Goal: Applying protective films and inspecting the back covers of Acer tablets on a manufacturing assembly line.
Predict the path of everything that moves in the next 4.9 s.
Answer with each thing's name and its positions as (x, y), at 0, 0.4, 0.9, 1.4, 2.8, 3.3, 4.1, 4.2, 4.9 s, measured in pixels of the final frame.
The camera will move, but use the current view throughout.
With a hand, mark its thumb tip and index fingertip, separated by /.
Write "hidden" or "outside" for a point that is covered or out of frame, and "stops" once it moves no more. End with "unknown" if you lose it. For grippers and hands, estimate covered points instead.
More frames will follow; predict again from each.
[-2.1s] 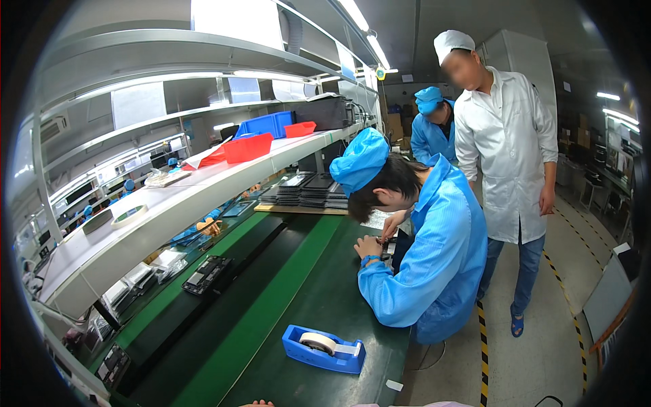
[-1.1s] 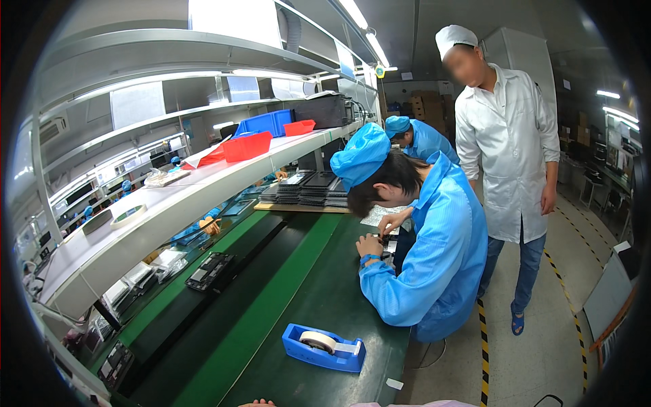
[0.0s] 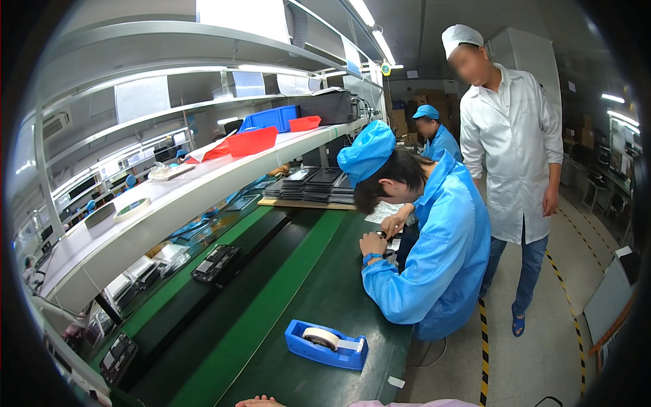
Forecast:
right hand: (245, 402)/(238, 406) (246, 402)/(238, 405) (245, 403)/(239, 406) (246, 401)/(246, 404) (252, 402)/(246, 406) (356, 340)/(357, 334) (349, 332)/(347, 324) (349, 332)/(346, 322) (363, 337)/(367, 331)

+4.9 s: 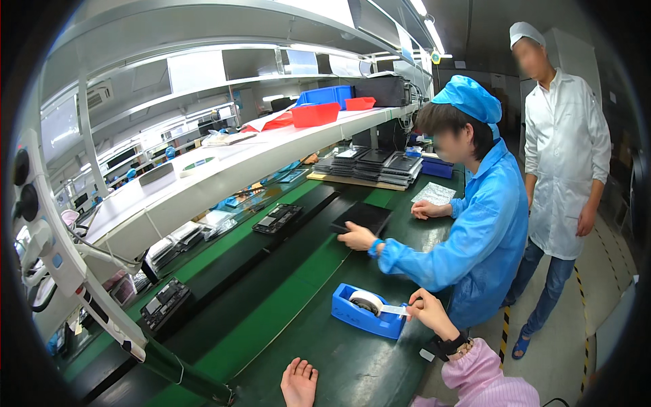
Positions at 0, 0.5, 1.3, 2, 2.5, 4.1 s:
black Acer tablet: (361, 220) (361, 220) (361, 220) (327, 232) (316, 219) (353, 394)
left hand: (289, 367)/(298, 359) (289, 367)/(297, 360) (280, 313)/(283, 315) (310, 289)/(300, 265) (280, 265)/(280, 263) outside
right hand: (407, 308)/(411, 303) (422, 319)/(422, 318) (484, 359)/(477, 355) (474, 291)/(469, 279) (461, 292)/(451, 286) (387, 366)/(388, 348)

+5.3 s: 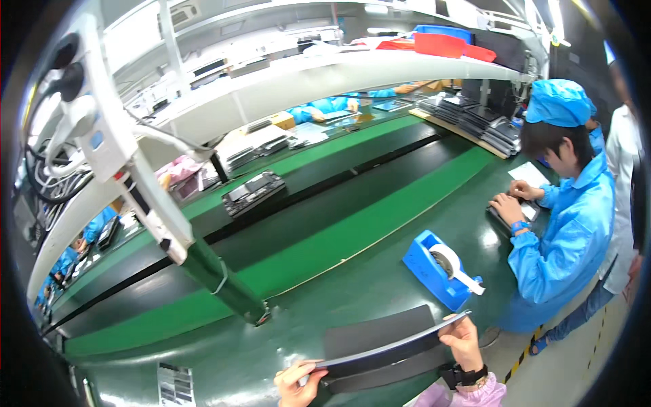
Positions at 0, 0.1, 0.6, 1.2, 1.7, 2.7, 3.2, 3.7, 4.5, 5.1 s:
black Acer tablet: (389, 355) (393, 354) (398, 352) (398, 355) (398, 356) (399, 357) (396, 364) (461, 346) (474, 354) (456, 360)
left hand: (324, 371)/(314, 363) (320, 375)/(311, 368) (312, 377)/(303, 371) (311, 379)/(302, 373) (314, 379)/(303, 373) (316, 381)/(305, 374) (334, 392)/(284, 343) (323, 379)/(318, 368) (325, 380)/(322, 370) (327, 375)/(322, 365)
right hand: (441, 339)/(444, 319) (438, 342)/(439, 322) (439, 339)/(438, 331) (438, 341)/(436, 330) (438, 343)/(436, 334) (440, 343)/(439, 335) (437, 345)/(435, 338) (481, 286)/(479, 296) (486, 296)/(480, 295) (441, 337)/(464, 293)

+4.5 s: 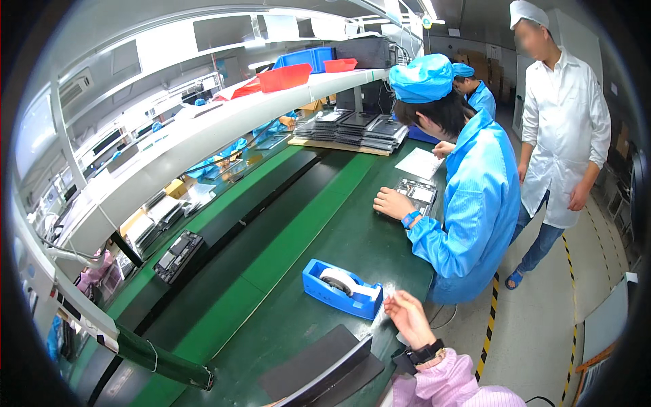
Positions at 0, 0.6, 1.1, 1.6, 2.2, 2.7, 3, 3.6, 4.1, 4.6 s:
strip of white tape: (389, 292) (366, 308) (369, 304) (371, 296) (376, 309) (388, 323) (395, 331) (393, 331) (396, 329) (400, 326)
left hand: outside outside/(271, 403) (332, 372)/(323, 345) (333, 387)/(340, 360) stops
right hand: (397, 295)/(391, 296) (356, 350)/(358, 307) (357, 350)/(361, 304) (368, 346)/(363, 294) (377, 321)/(370, 309) (367, 360)/(366, 355) (365, 354)/(362, 348) (371, 356)/(365, 349) (361, 356)/(360, 352) (364, 349)/(372, 333)

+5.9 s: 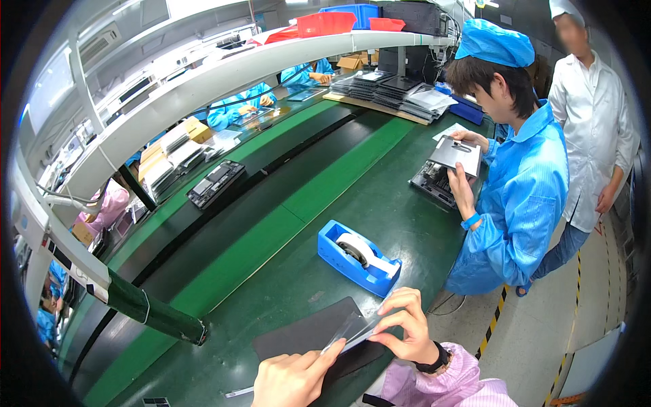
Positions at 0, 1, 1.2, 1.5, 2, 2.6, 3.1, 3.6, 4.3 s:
black Acer tablet: (321, 359) (322, 359) (322, 360) (318, 363) (312, 366) (313, 356) (311, 367) (322, 354) (307, 341)
strip of white tape: (388, 304) (402, 301) (405, 301) (387, 303) hidden hidden hidden hidden hidden
right hand: (366, 340)/(376, 329) (374, 342)/(365, 336) (367, 340)/(365, 329) (380, 333)/(385, 299) (392, 344)/(374, 300) (373, 339)/(373, 309) (394, 323)/(375, 323) (384, 316)/(377, 314) (374, 302)/(366, 306)

